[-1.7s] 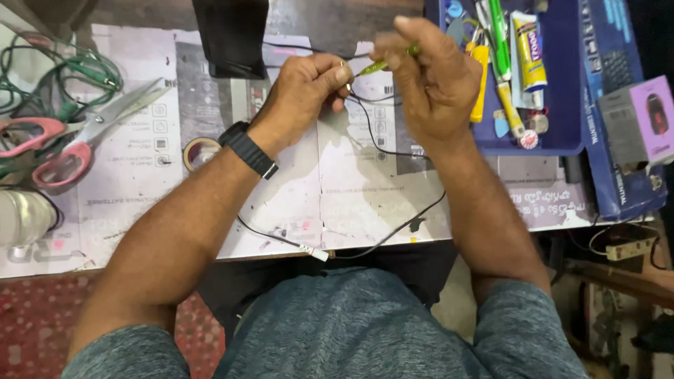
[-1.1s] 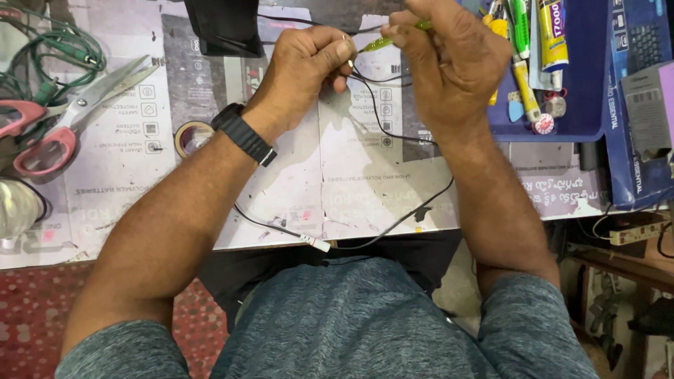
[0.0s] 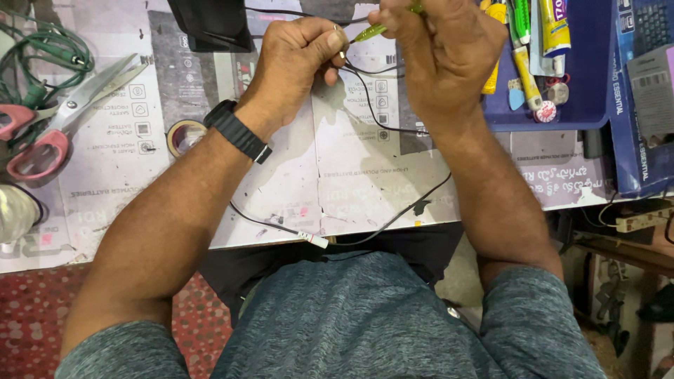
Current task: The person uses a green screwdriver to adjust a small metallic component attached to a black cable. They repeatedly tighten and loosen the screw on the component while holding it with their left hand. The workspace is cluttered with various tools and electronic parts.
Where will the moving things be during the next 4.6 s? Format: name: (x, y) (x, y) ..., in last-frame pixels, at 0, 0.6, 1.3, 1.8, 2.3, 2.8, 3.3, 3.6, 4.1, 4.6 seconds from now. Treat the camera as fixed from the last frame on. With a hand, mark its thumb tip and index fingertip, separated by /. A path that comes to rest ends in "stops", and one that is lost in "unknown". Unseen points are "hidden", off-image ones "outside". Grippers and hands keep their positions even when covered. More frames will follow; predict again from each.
green screwdriver: (382, 26) (378, 28) (380, 21) (379, 10) (387, 5) (388, 9) (383, 15) stops
right hand: (392, 2)/outside (386, 5)/outside outside outside outside outside outside outside (383, 1)/outside outside

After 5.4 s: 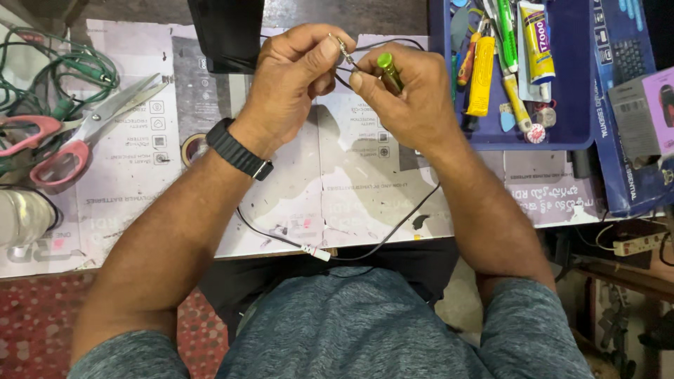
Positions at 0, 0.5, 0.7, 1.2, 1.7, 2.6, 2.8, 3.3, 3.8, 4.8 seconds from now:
green screwdriver: (390, 73) (391, 77) (392, 76) (393, 77) (379, 96) (425, 39) (424, 42) (423, 45) (420, 46) (400, 63)
small metal connector: (342, 48) (343, 50) (343, 50) (334, 43) (334, 45) (352, 74) (353, 76) (352, 79) (352, 80) (346, 82)
left hand: (332, 43)/(347, 47) (332, 45)/(348, 48) (332, 45)/(347, 48) (322, 35)/(341, 41) (320, 35)/(339, 44) (344, 61)/(355, 69) (345, 62)/(356, 71) (345, 65)/(355, 73) (346, 67)/(356, 76) (346, 71)/(353, 84)
right hand: (355, 79)/(363, 71) (356, 78)/(363, 76) (356, 77)/(364, 76) (358, 78)/(365, 80) (358, 114)/(361, 109) (411, 40)/(467, 1) (415, 43)/(466, 3) (415, 45)/(466, 6) (412, 44)/(461, 8) (402, 60)/(444, 35)

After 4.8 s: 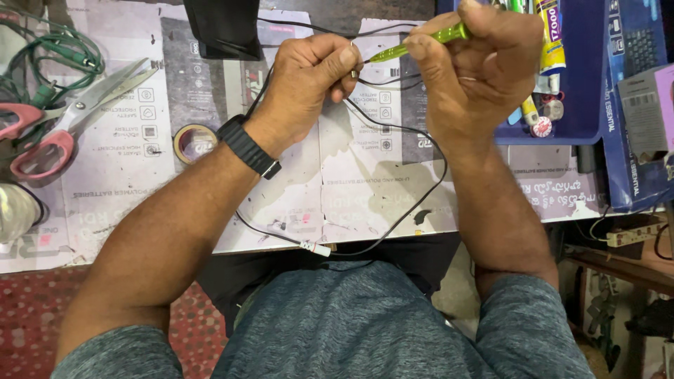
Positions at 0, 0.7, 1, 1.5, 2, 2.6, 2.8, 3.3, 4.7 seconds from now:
right hand: (419, 41)/(470, 14) (418, 40)/(463, 9) (418, 41)/(456, 7) (418, 27)/(440, 12) (417, 18)/(438, 3) (425, 27)/(450, 7) (420, 29)/(440, 13) (423, 24)/(441, 3) (419, 31)/(435, 15)

